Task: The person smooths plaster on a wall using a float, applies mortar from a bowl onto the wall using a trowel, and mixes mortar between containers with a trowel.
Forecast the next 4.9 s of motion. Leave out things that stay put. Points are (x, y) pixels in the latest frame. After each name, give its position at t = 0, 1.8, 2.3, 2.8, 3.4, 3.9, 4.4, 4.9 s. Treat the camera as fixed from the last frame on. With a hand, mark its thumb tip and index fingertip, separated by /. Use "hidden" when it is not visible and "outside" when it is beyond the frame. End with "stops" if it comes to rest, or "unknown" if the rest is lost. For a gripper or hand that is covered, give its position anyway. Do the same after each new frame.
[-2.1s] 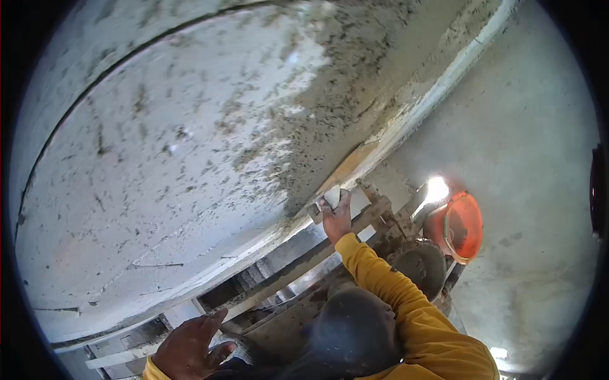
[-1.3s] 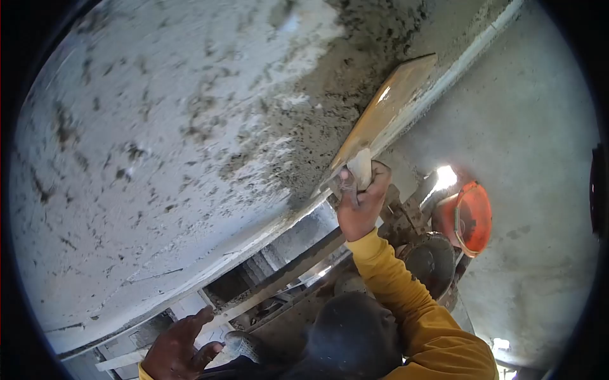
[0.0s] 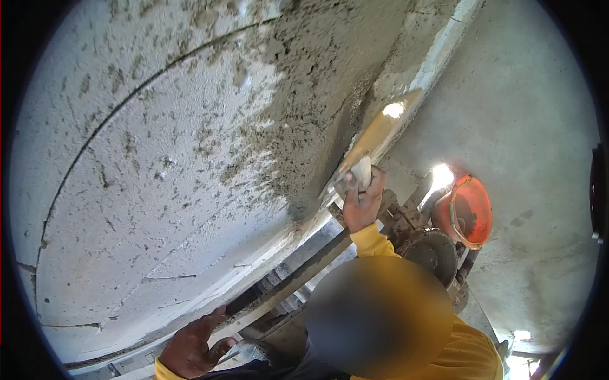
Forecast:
wooden plastering float: (368, 152) hidden outside (334, 176) outside (461, 21) (525, 75) hidden

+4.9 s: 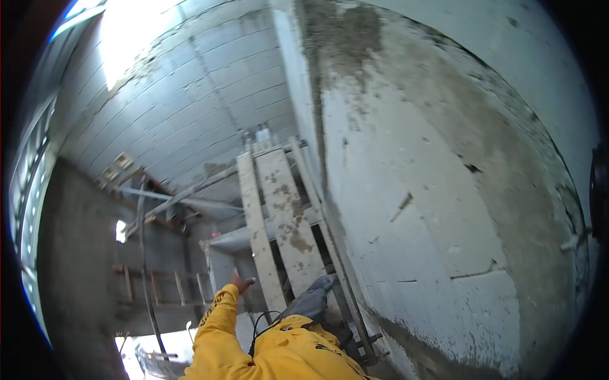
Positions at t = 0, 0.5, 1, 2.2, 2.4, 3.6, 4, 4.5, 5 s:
wooden plastering float: (382, 346) (364, 318) (279, 150) (303, 20) (312, 44) (319, 144) (319, 147) (313, 97) (299, 14)
left hand: (252, 285)/(237, 268) (229, 274)/(228, 287) (284, 170)/(287, 177) (297, 28)/(296, 30) (301, 57)/(299, 56) (316, 151)/(315, 149) (317, 155)/(315, 152) unknown
right hand: (379, 340)/(386, 334) (370, 320)/(377, 313) (289, 182)/(290, 168) (330, 211)/(337, 215) (311, 211)/(316, 215) (315, 197)/(318, 194) (313, 196)/(317, 196) unknown

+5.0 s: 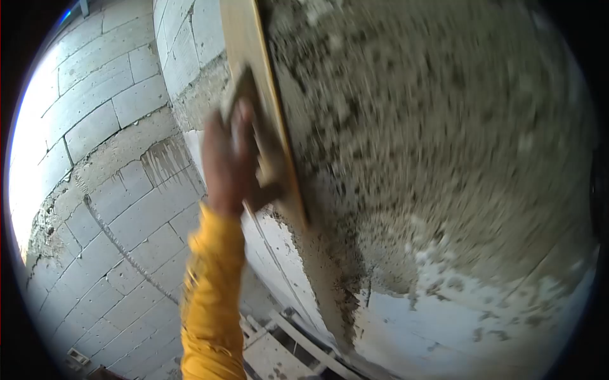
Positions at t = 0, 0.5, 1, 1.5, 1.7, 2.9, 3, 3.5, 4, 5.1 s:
wooden plastering float: (262, 104) (125, 180) (267, 342) outside outside hidden hidden hidden hidden hidden
left hand: (247, 105)/(235, 113) (205, 138)/(204, 143) (467, 354)/(460, 347) outside outside outside outside unknown

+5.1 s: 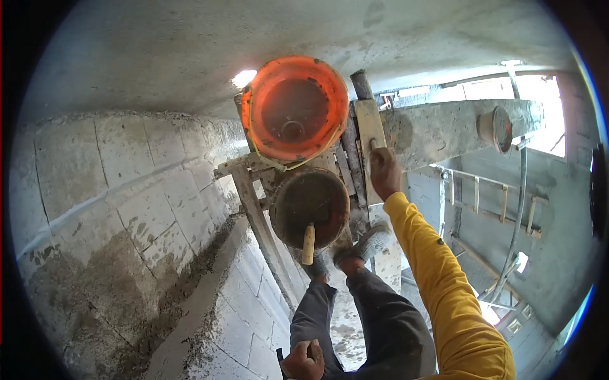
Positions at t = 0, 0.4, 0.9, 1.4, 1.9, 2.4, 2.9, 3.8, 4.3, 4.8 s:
dark mortar bucket: (309, 208) (309, 208) (309, 208) (309, 208) (309, 208) (309, 208) (309, 208) (311, 223) (325, 335) hidden
metal trowel with wooden handle: (310, 228) (310, 228) (310, 228) (310, 228) (310, 228) (321, 247) (313, 267) (280, 242) hidden hidden
left hand: (315, 343)/(311, 346) (314, 350)/(310, 354) (313, 352)/(311, 356) (314, 353)/(314, 357) (314, 352)/(312, 357) (312, 354)/(310, 359) (315, 353)/(312, 356) (307, 358)/(305, 360) outside unknown
right hand: (374, 156)/(375, 152) (302, 239)/(314, 234) (293, 278)/(304, 273) (292, 268)/(303, 266) (304, 243)/(307, 235) (315, 259)/(320, 253) (311, 283)/(318, 272) (297, 270)/(298, 250) unknown

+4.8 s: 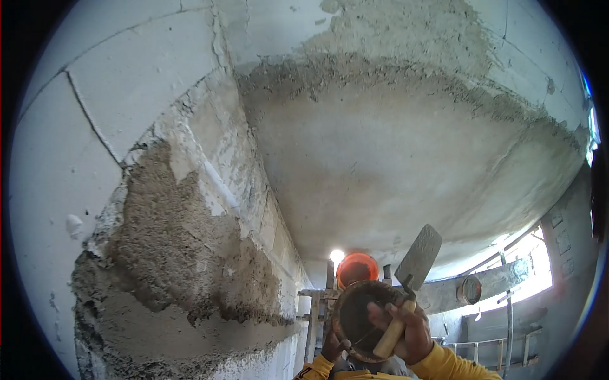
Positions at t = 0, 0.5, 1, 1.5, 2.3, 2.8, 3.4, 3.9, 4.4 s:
dark mortar bucket: (369, 320) (380, 304) (367, 314) (368, 320) (362, 324) (379, 321) (393, 320) (395, 321) (385, 318)
metal trowel with wooden handle: (407, 285) (417, 257) (405, 302) (394, 312) (410, 338) (417, 328) (417, 332) (422, 318) (426, 315)
left hand: (357, 328)/(347, 306) (361, 311)/(349, 284) (349, 324)/(342, 302) (352, 324)/(345, 306) (339, 334)/(336, 320) (359, 333)/(349, 314) (379, 326)/(373, 295) (376, 330)/(371, 298) (367, 329)/(359, 307)
right hand: (396, 309)/(397, 303) (373, 296)/(375, 278) (390, 307)/(393, 308) (394, 314)/(396, 311) (380, 334)/(373, 347) (396, 346)/(397, 342) (391, 345)/(393, 344) (403, 319)/(406, 319) (411, 323)/(412, 321)

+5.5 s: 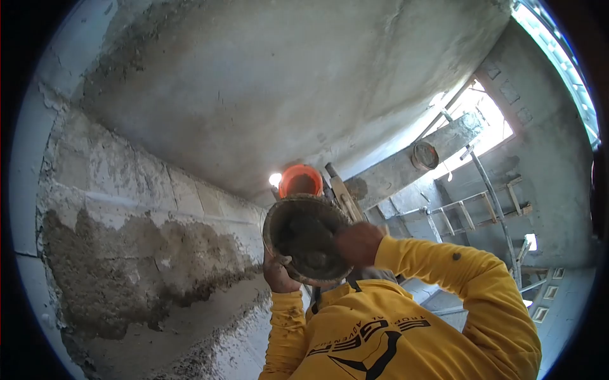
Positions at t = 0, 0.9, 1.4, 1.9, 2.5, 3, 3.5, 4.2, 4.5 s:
dark mortar bucket: (308, 239) (298, 241) (294, 248) (287, 253) (276, 265) (279, 241) (283, 230) (274, 234) (269, 253)
metal trowel with wooden handle: (319, 236) (320, 233) (312, 248) (329, 245) (355, 209) (315, 180) (303, 181) (302, 207) (283, 211)
left hand: (288, 257)/(274, 234) (284, 263)/(267, 241) (277, 267)/(263, 250) (269, 269)/(255, 253) (261, 279)/(251, 272) (273, 254)/(264, 249) (279, 241)/(271, 236) (272, 248)/(264, 245) (267, 272)/(264, 271)
right hand: (346, 248)/(349, 246) (336, 248)/(338, 243) (336, 261)/(338, 255) (346, 264)/(347, 256) (366, 228)/(371, 225) (323, 184)/(326, 182) (309, 181)/(310, 180) (306, 213)/(304, 213) (290, 218)/(289, 217)

